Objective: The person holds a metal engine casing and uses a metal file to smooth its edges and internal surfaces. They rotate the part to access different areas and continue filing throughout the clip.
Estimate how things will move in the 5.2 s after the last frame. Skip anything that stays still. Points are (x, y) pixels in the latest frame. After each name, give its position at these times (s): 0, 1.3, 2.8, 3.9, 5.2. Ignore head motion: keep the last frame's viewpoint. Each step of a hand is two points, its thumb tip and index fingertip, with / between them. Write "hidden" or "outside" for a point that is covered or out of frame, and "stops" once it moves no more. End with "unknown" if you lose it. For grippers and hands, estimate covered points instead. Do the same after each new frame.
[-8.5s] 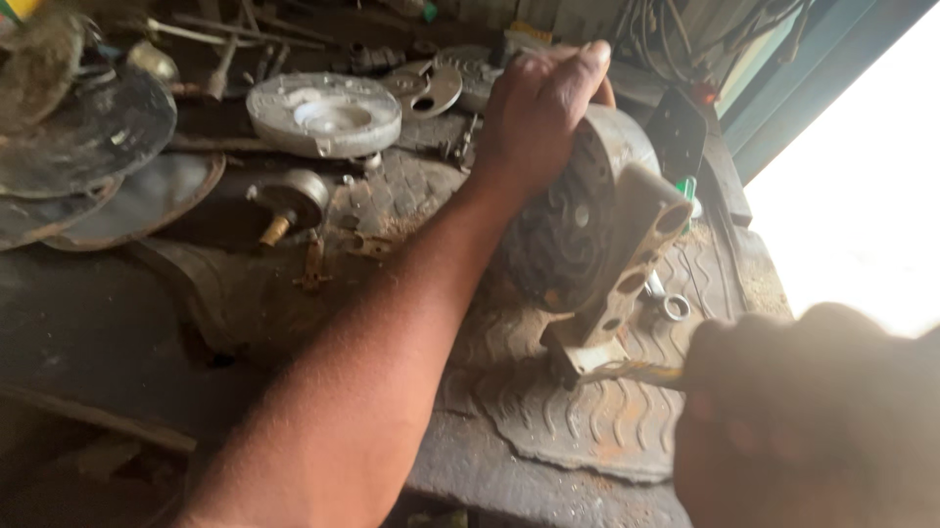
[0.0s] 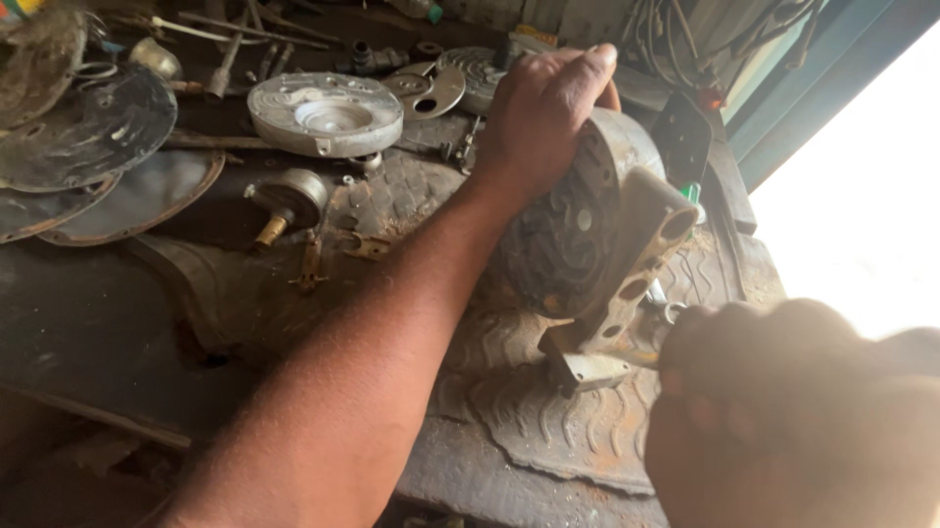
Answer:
flat metal file: hidden (658, 355) (657, 355) (849, 210) (703, 331)

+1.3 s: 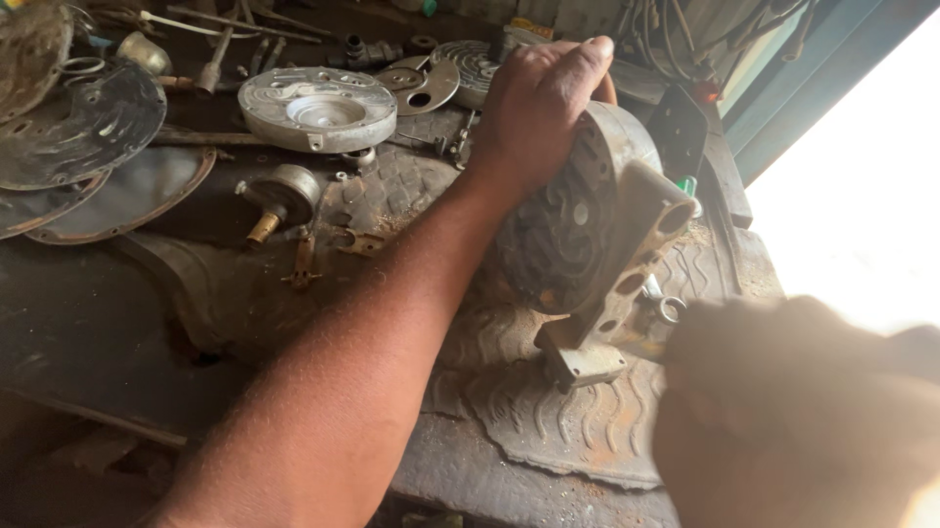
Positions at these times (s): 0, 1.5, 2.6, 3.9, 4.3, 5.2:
flat metal file: (652, 351) (651, 351) (841, 204) (696, 327) (643, 314) (632, 334)
right hand: (722, 357)/(738, 369) (728, 354)/(743, 366) (782, 266)/(753, 241) (733, 344)/(728, 312) (680, 300)/(674, 290) (649, 336)/(638, 317)

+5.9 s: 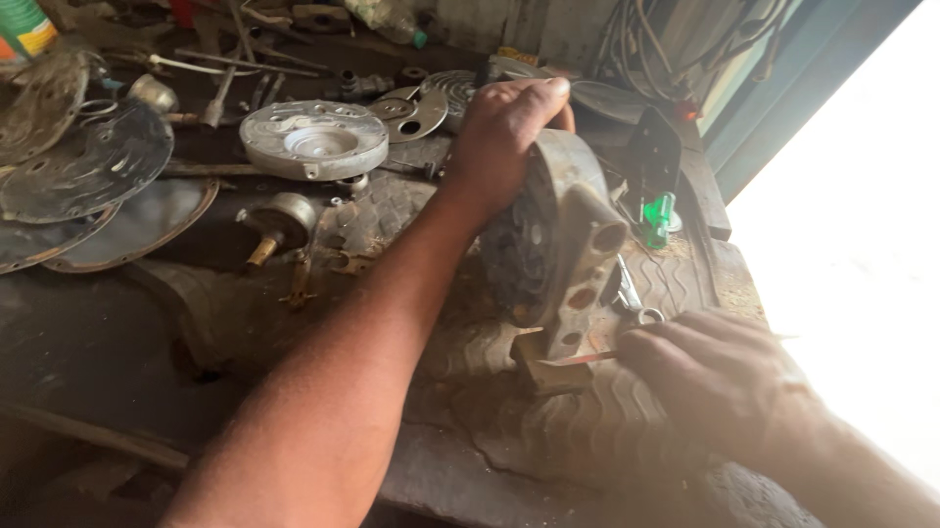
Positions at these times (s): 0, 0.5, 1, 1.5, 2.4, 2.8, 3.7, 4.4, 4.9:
flat metal file: (605, 355) (646, 344) (817, 339) (725, 355) (581, 380) (591, 380) hidden (746, 513) (769, 461)
right hand: (637, 369)/(617, 338) (693, 360)/(657, 334) (699, 376)/(681, 343) (640, 430)/(629, 399) (614, 448)/(605, 411) (609, 439)/(605, 405) (660, 416)/(661, 391) (612, 445)/(613, 428) (621, 405)/(611, 407)

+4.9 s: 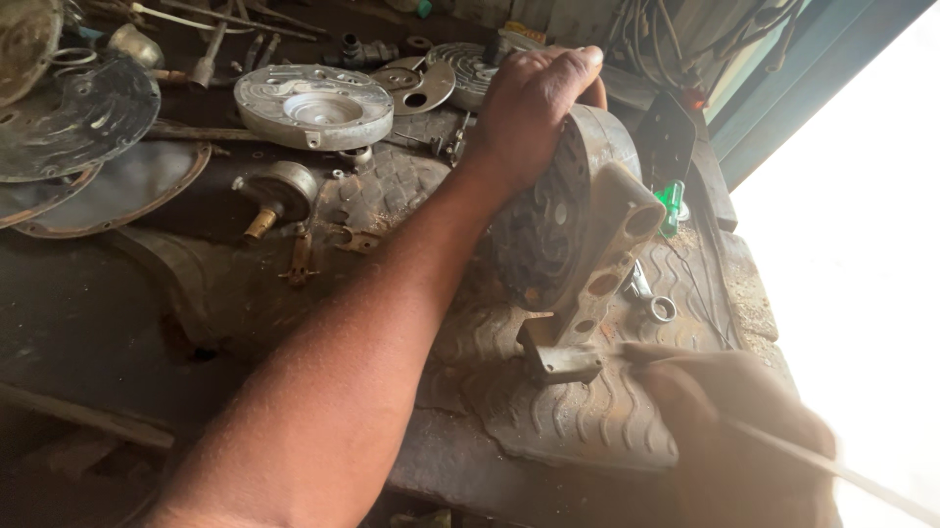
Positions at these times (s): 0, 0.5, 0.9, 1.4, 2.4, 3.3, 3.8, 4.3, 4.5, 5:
flat metal file: (793, 452) (799, 436) (820, 434) (816, 426) (803, 373) (677, 360) (777, 357) (676, 347) (788, 351) (847, 342)
left hand: (588, 50)/(590, 113) (586, 57)/(587, 117) (595, 55)/(595, 117) (596, 53)/(594, 115) (595, 48)/(601, 110) (596, 57)/(595, 109) (598, 61)/(596, 112) (593, 52)/(597, 113) (597, 58)/(597, 113) (608, 51)/(608, 112)
right hand: (641, 392)/(628, 395) (689, 369)/(670, 369) (695, 377)/(677, 376) (696, 373)/(679, 371) (687, 348)/(680, 352) (665, 372)/(658, 379) (680, 354)/(670, 352) (711, 362)/(687, 349) (702, 338)/(681, 331) (700, 339)/(688, 342)

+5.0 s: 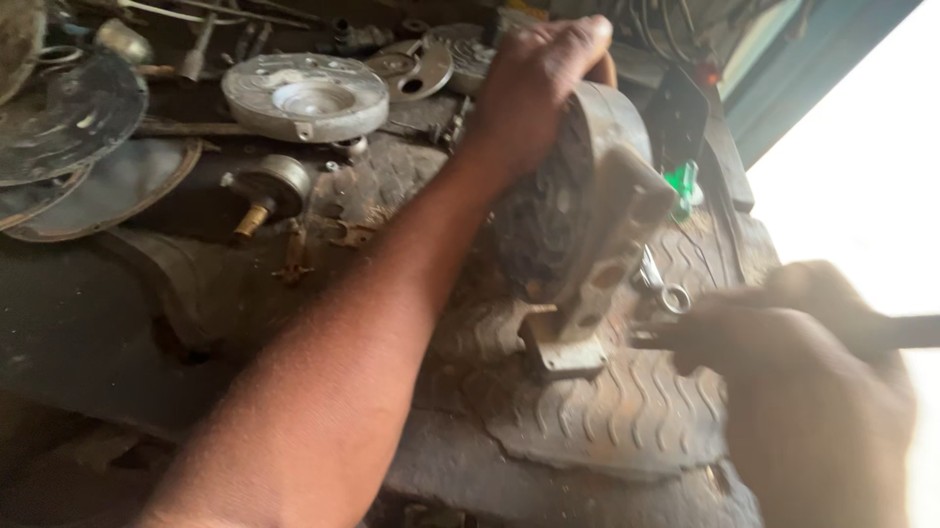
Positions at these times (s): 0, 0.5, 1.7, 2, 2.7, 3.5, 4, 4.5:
flat metal file: (867, 333) (814, 362) (807, 393) (802, 394) (800, 399) (793, 410) stops
left hand: (600, 17)/(602, 86) (583, 24)/(588, 93) stops
right hand: (703, 331)/(690, 334) (705, 343)/(686, 339) (692, 357)/(684, 347) (679, 355)/(656, 356) (684, 360)/(670, 348) (672, 365)/(664, 360) (673, 364)/(657, 365) (671, 370)/(656, 356)

